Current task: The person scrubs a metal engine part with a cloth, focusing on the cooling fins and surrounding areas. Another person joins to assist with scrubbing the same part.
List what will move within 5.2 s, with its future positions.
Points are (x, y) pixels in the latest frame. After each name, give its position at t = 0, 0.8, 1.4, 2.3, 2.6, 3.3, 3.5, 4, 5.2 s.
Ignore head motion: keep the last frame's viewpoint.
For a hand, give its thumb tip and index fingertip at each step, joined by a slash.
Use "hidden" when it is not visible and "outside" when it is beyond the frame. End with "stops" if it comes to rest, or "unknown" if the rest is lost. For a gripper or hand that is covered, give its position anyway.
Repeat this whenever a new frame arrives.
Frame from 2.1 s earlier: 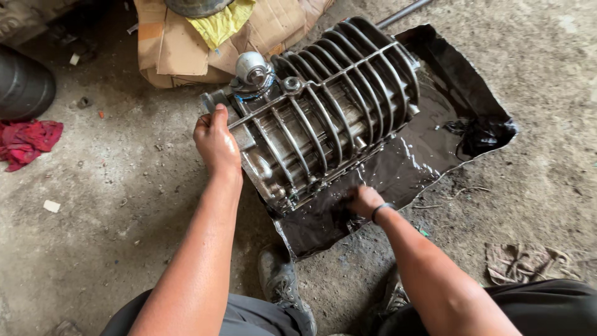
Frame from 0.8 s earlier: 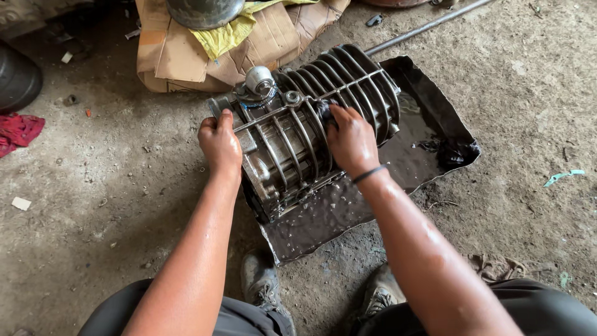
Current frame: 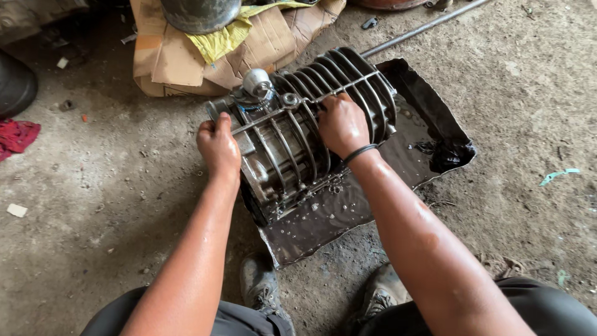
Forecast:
dark oily cloth: (325, 109) (333, 105) (337, 110) (356, 169) (350, 167) (352, 213) (344, 216) (342, 207) (345, 110)
right hand: (323, 112)/(326, 105) (326, 104)/(323, 102) (339, 111)/(330, 107) (357, 130)/(331, 104) (354, 132)/(339, 111) (354, 206)/(358, 191) (343, 213)/(342, 199) (344, 214)/(342, 210) (347, 124)/(360, 124)

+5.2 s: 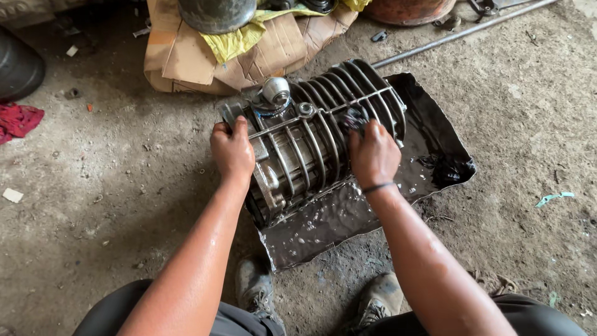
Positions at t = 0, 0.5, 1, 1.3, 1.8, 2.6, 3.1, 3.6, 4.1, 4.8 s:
dark oily cloth: (354, 119) (353, 107) (366, 143) (353, 110) (360, 123) (349, 109) (372, 148) (351, 123) (353, 106) (354, 139)
right hand: (354, 133)/(367, 134) (342, 118)/(358, 109) (360, 151)/(371, 152) (346, 116)/(359, 111) (354, 125)/(367, 130) (347, 118)/(359, 110) (364, 149)/(376, 149) (353, 136)/(348, 129) (346, 117)/(345, 116) (354, 144)/(356, 134)

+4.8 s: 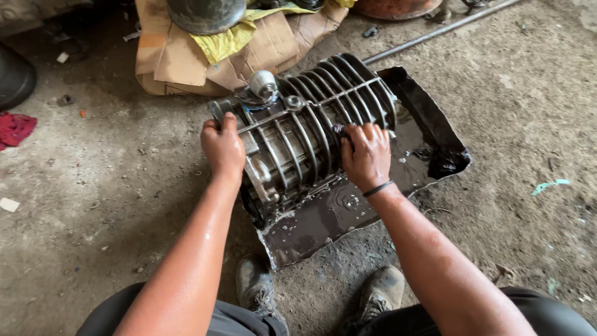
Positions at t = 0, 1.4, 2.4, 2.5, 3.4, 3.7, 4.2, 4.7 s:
dark oily cloth: (345, 133) (343, 104) (341, 120) (339, 118) (349, 124) (342, 116) (338, 109) (337, 108)
right hand: (346, 137)/(347, 128) (339, 111)/(337, 111) (343, 125)/(341, 124) (341, 123)/(340, 118) (347, 127)/(350, 130) (341, 123)/(344, 117) (336, 113)/(340, 113) (335, 110)/(339, 112)

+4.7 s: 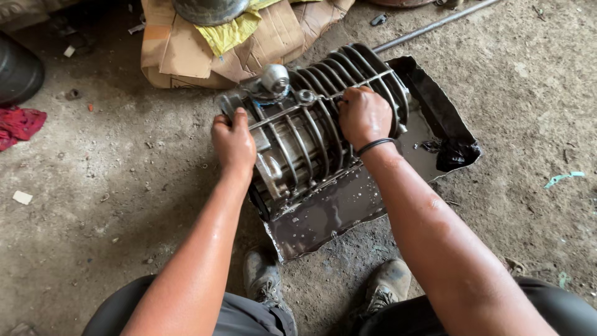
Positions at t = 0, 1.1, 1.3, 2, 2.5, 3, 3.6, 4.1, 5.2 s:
dark oily cloth: (344, 101) (347, 102) (356, 128) (351, 104) (356, 107) (354, 107) (354, 129) (359, 109) (360, 84)
right hand: (343, 103)/(347, 105) (344, 102)/(348, 105) (353, 131)/(359, 134) (341, 106)/(357, 98) (344, 108)/(356, 100) (346, 109)/(356, 105) (355, 120)/(338, 105) (357, 83)/(368, 84) (352, 80)/(361, 81)

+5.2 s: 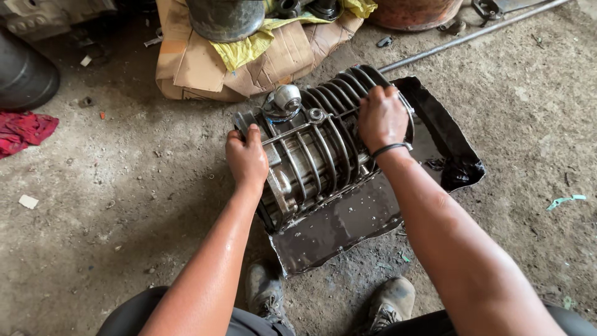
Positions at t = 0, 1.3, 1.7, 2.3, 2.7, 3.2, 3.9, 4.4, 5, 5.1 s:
dark oily cloth: (369, 105) (351, 95) (372, 103) (351, 116) (365, 162) (363, 157) (363, 147) (361, 142) (366, 156) (363, 156)
right hand: (362, 100)/(371, 101) (341, 94)/(351, 101) (372, 105)/(381, 113) (350, 119)/(354, 121) (365, 170)/(369, 170) (361, 161)/(364, 163) (363, 152)/(366, 154) (364, 160)/(362, 147) (362, 161)/(364, 163) (364, 163)/(366, 162)

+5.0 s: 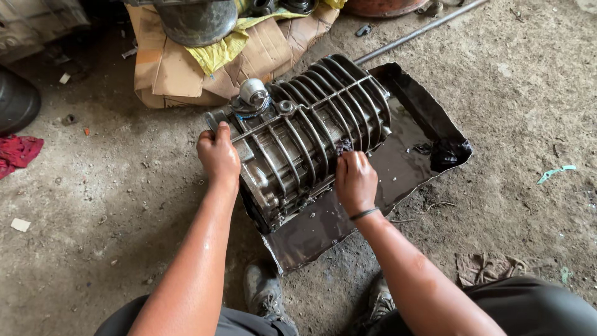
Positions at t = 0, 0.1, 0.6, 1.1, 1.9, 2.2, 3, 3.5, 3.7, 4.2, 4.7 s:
finned metal engine housing: (299, 138) (300, 138) (298, 141) (301, 142) (301, 140) (306, 136) (455, 190) (314, 141) (311, 141) (311, 143) (307, 148)
dark oily cloth: (344, 147) (341, 148) (323, 130) (322, 119) (328, 143) (327, 126) (331, 128) (334, 129) (334, 140) (345, 162) (346, 161)
left hand: (223, 123)/(226, 133) (223, 124)/(227, 134) (224, 126)/(228, 135) (227, 127)/(230, 136) (227, 125)/(232, 133) (232, 123)/(233, 134) (333, 110)/(329, 124) (242, 128)/(242, 137) (235, 130)/(237, 144) (236, 125)/(238, 135) (220, 127)/(216, 138)
right hand: (341, 153)/(343, 154) (343, 154)/(345, 154) (304, 135)/(315, 131) (302, 123)/(316, 125) (316, 162)/(327, 145) (315, 137)/(325, 126) (475, 211)/(492, 194) (322, 143)/(332, 132) (326, 167)/(335, 150) (332, 177)/(340, 166) (333, 176)/(342, 170)

